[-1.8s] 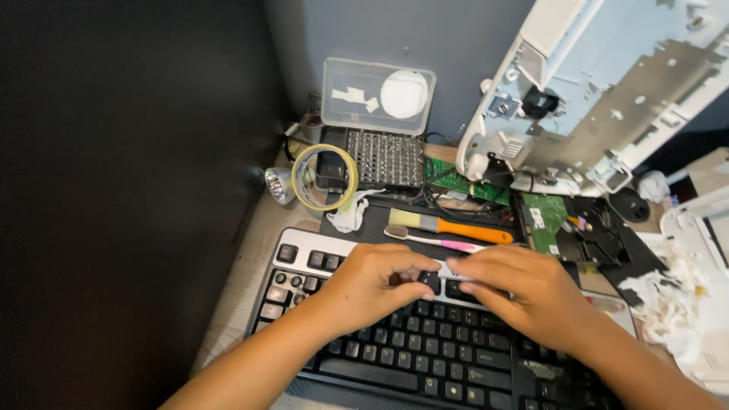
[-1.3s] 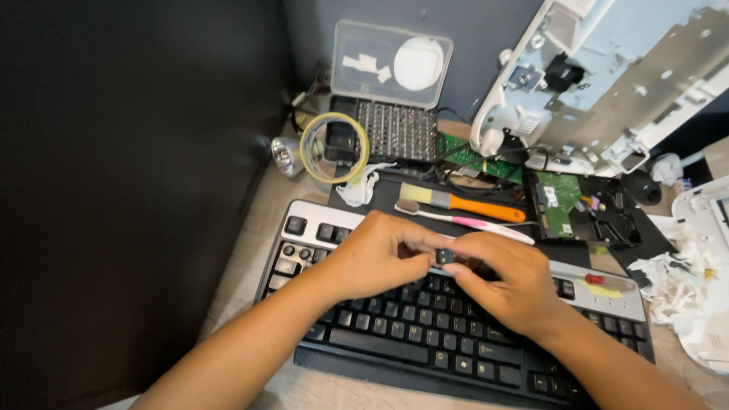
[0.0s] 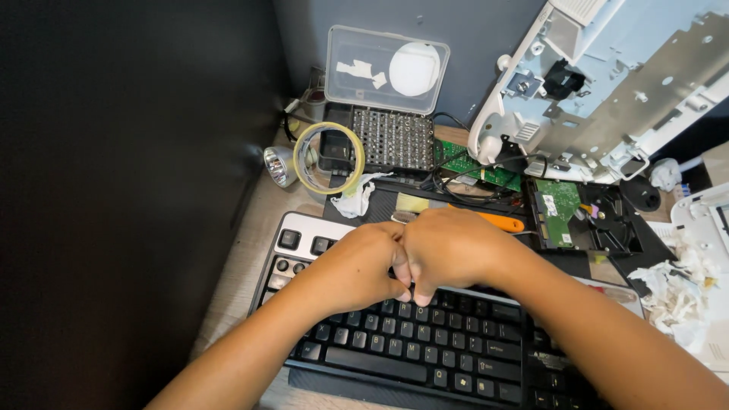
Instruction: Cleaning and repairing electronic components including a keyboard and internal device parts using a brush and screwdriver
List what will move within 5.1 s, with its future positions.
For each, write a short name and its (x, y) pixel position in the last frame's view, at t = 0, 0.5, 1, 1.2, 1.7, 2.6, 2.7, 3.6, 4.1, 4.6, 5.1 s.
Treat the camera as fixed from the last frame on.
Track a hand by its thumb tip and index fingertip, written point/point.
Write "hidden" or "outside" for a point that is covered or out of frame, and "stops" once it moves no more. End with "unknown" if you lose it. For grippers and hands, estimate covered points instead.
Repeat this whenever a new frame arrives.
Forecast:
pink and white toothbrush: (402, 216) (402, 216) (402, 216) (402, 216) (455, 221) (451, 226) (454, 232) (448, 217) stops
black keycap: (411, 290) (409, 294) (456, 297) (456, 297) hidden hidden hidden hidden hidden hidden hidden
left hand: (407, 292)/(408, 282) (404, 296)/(412, 284) (433, 305)/(434, 261) (437, 304)/(437, 259) (387, 222)/(389, 212) (431, 285)/(424, 271) (430, 279)/(427, 271) (425, 273)/(424, 264) (425, 273)/(422, 259) (423, 271)/(420, 254) (364, 204)/(386, 155)
right hand: (418, 302)/(420, 283) (413, 294)/(418, 279) (498, 373)/(484, 282) (504, 361)/(484, 278) (491, 236)/(496, 228) (490, 238)/(479, 219) (495, 236)/(483, 214) (587, 225)/(574, 208) (616, 206)/(587, 191) (671, 230)/(665, 183) (649, 238)/(644, 195)

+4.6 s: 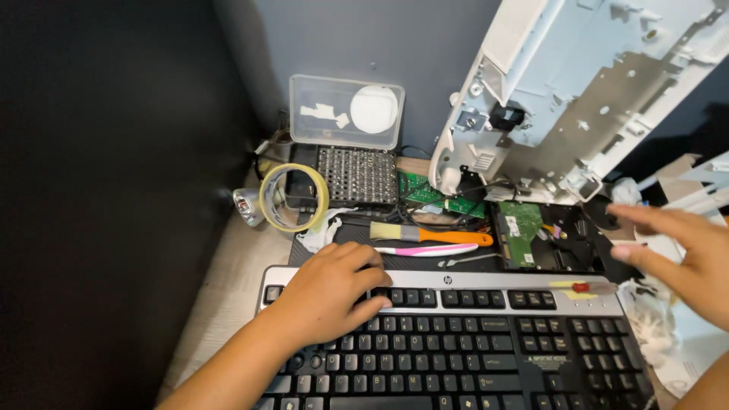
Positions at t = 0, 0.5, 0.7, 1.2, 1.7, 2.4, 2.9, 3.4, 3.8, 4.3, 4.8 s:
long screwdriver with red and clear handle: (554, 287) (554, 287) (554, 287) (554, 287) (570, 288) (580, 269) (554, 292) (537, 335) (499, 255) (518, 298) (502, 318)
left hand: (386, 303)/(384, 286) (324, 240)/(339, 194) (348, 249)/(352, 208) (366, 270)/(364, 238) (371, 273)/(375, 251) (377, 301)/(376, 310) (376, 316)/(373, 312) (394, 334)/(390, 320) stops
right hand: (621, 251)/(612, 206) (605, 258)/(598, 217) (611, 259)/(607, 213) (656, 243)/(630, 212) (586, 304)/(582, 301) (621, 282)/(599, 246) (582, 299)/(575, 267) (567, 361)/(553, 319) (511, 254)/(531, 239) (538, 300)/(542, 303) (515, 317)/(558, 329)

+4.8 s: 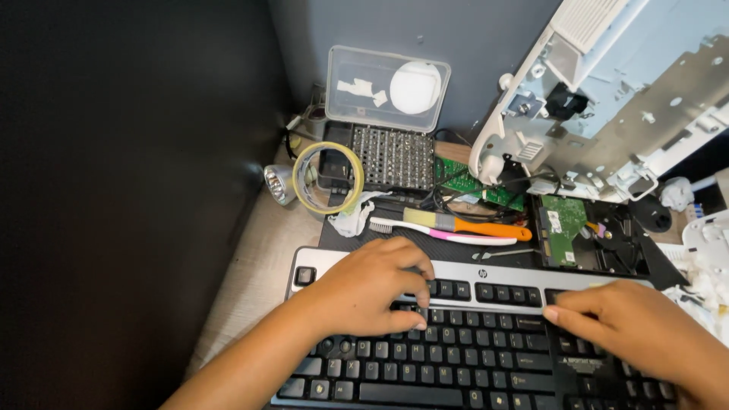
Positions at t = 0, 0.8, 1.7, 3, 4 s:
pink and white toothbrush: (441, 235) (441, 235) (443, 225) (458, 222) (453, 223)
long screwdriver with red and clear handle: (538, 315) (525, 268) (479, 246) stops
black keycap: (420, 313) (411, 248) (370, 193) (382, 199) (374, 199)
left hand: (422, 326)/(422, 309) (408, 252)/(428, 239) (365, 198)/(380, 181) (383, 217)/(383, 193) (384, 219)/(378, 186)
right hand: (548, 315)/(595, 331) (557, 280)/(544, 263) (498, 232)/(494, 226) (515, 241)/(479, 221) (496, 241)/(470, 218)

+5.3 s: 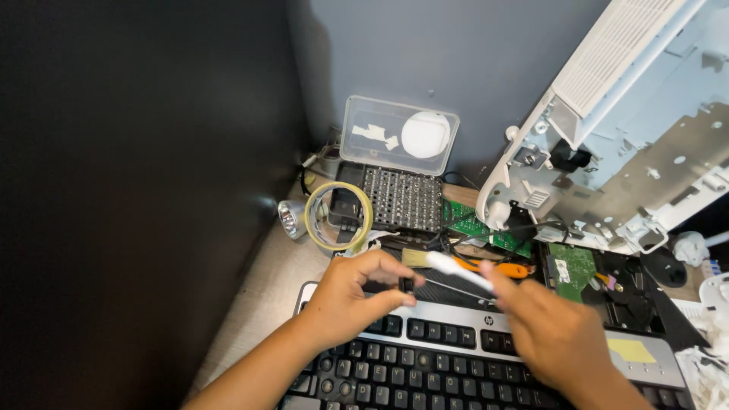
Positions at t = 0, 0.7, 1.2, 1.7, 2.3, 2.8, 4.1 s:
pink and white toothbrush: (475, 278) (470, 293) (455, 295) (440, 293) stops
orange-handled paintbrush: (467, 264) (467, 264) (467, 264) (466, 263) (455, 267) (494, 272) (502, 289)
black keycap: (407, 285) (403, 279) (387, 252) (396, 260) (392, 257) (395, 260) (398, 260)
left hand: (415, 299)/(413, 278) (406, 290)/(407, 272) (392, 263)/(396, 244) (399, 272)/(401, 252) (398, 269)/(396, 246) (403, 276)/(397, 254) (401, 273)/(406, 249)
right hand: (509, 300)/(489, 269) (500, 306)/(475, 278) (474, 307)/(464, 284) (502, 281)/(489, 270) (483, 284)/(476, 268) (546, 287)/(551, 273) (562, 319)/(573, 302)

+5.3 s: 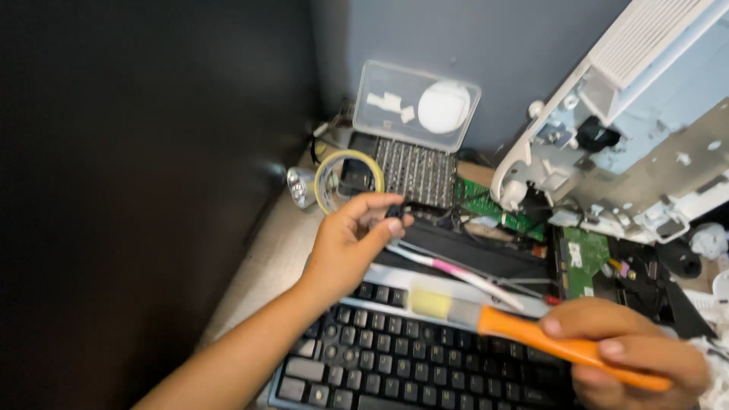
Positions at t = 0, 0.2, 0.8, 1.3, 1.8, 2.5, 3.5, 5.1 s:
orange-handled paintbrush: (519, 330) (496, 350) (497, 362) (497, 335) (489, 342) (489, 350) (487, 362) (527, 332)
black keycap: (394, 213) (395, 213) (400, 218) (398, 217) (399, 218) (398, 219) (415, 241) (418, 240)
left hand: (398, 225)/(402, 200) (399, 225)/(402, 201) (403, 229)/(407, 209) (401, 228)/(404, 210) (402, 229)/(405, 211) (402, 230)/(406, 212) (419, 249)/(422, 232) (421, 253)/(424, 231)
right hand: (590, 374)/(612, 350) (526, 377)/(547, 370) (550, 400)/(522, 369) (566, 407)/(581, 397) (540, 388)/(555, 369) (520, 397)/(512, 384) (554, 394)/(522, 382) (590, 366)/(570, 343)

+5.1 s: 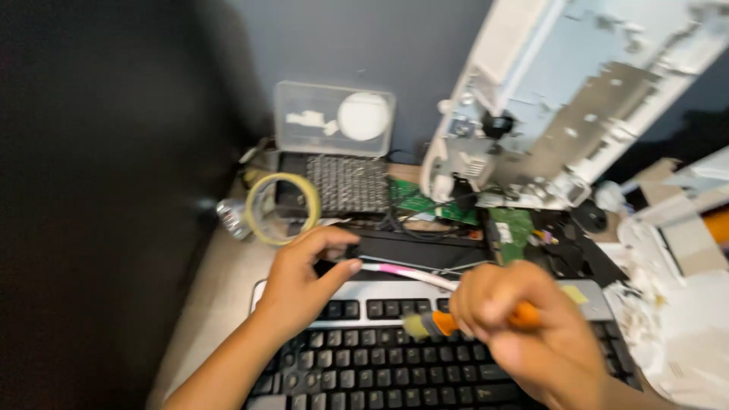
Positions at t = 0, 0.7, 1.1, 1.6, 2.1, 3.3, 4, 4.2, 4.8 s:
orange-handled paintbrush: (453, 322) (423, 327) (446, 336) (436, 335) (432, 345) (461, 356) (449, 353) (439, 356) (441, 346)
right hand: (507, 342)/(492, 324) (454, 358)/(454, 329) (486, 366)/(494, 340) (461, 365)/(466, 337) (455, 373)/(460, 343) (488, 368)/(503, 364) (490, 379)/(496, 361) (468, 383)/(467, 355) (470, 377)/(471, 350)

